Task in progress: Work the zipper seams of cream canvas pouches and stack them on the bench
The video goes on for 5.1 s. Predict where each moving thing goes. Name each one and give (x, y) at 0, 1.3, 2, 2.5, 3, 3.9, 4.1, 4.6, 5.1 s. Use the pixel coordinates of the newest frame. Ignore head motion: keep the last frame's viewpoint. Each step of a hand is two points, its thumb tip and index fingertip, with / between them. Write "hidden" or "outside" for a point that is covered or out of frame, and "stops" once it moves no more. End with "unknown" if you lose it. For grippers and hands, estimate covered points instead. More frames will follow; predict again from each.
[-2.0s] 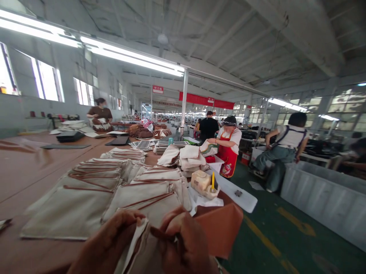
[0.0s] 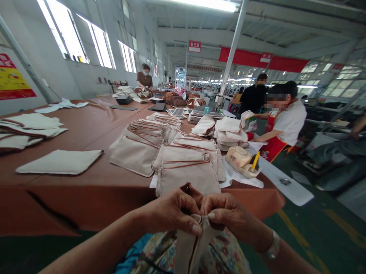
cream canvas pouch with brown trim: (193, 244) (198, 247) (198, 248) (195, 255) (200, 259) (206, 262) (205, 261) (208, 267) (211, 272)
left hand: (202, 239)/(200, 233) (203, 218)/(198, 224) (197, 219)/(193, 225) (205, 222)/(197, 231) (207, 233)/(201, 238) (196, 233)/(193, 230) (196, 228)/(198, 230) (200, 237)/(195, 240) (216, 242)/(191, 247)
right hand: (210, 217)/(212, 223) (203, 220)/(206, 224) (203, 217)/(200, 217) (211, 231)/(203, 238) (207, 223)/(217, 238) (210, 227)/(208, 239) (208, 226)/(206, 238) (207, 236)/(210, 243) (209, 238)/(217, 247)

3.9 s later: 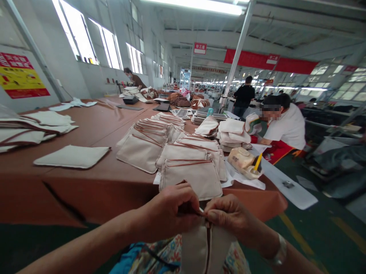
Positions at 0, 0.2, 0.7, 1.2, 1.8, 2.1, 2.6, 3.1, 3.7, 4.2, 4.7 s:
cream canvas pouch with brown trim: (205, 245) (204, 245) (206, 250) (209, 252) (212, 238) (193, 240) (206, 235) (165, 240) (173, 237) (193, 229) (194, 232)
left hand: (197, 221)/(194, 218) (197, 216)/(199, 218) (200, 225)/(196, 227) (215, 226)/(192, 232) (204, 209)/(194, 214) (213, 212)/(199, 212) (159, 227)/(163, 225) (174, 213)/(175, 212) (191, 212)/(189, 212) (190, 200)/(184, 209) (198, 205)/(194, 211)
right hand: (209, 215)/(207, 228) (207, 214)/(206, 226) (206, 224)/(209, 231) (209, 225)/(215, 234) (216, 189)/(224, 201) (210, 211)/(215, 207) (224, 198)/(229, 201) (186, 220)/(200, 223) (194, 204)/(194, 207) (200, 195)/(202, 206) (202, 197)/(202, 209)

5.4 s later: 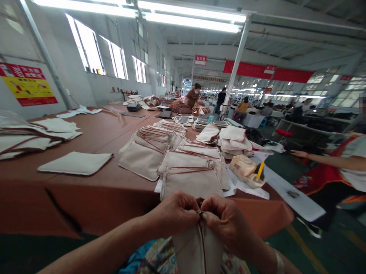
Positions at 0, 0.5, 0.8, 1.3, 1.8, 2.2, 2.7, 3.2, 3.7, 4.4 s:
cream canvas pouch with brown trim: (198, 244) (197, 248) (200, 253) (200, 254) (200, 250) (200, 252) (196, 251) (192, 252) (188, 257) (193, 254)
left hand: (202, 218)/(197, 225) (203, 215)/(198, 225) (207, 223)/(199, 230) (209, 226)/(200, 234) (201, 200)/(196, 225) (206, 230)/(193, 232) (204, 231)/(199, 234) (207, 231)/(204, 231) (211, 240)/(205, 244) (204, 227)/(196, 237)
right hand: (204, 216)/(203, 218) (211, 224)/(204, 233) (217, 215)/(207, 213) (216, 227)/(215, 240) (210, 225)/(215, 238) (208, 225)/(215, 237) (211, 208)/(207, 222) (214, 229)/(206, 226) (221, 247)/(208, 244) (208, 231)/(209, 239)

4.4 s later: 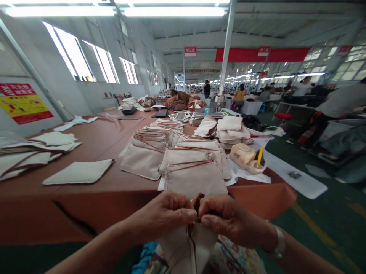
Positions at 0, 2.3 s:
cream canvas pouch with brown trim: (189, 245) (194, 168)
left hand: (198, 218)/(192, 228) (188, 162)/(190, 159)
right hand: (202, 222)/(205, 229) (214, 146)/(214, 148)

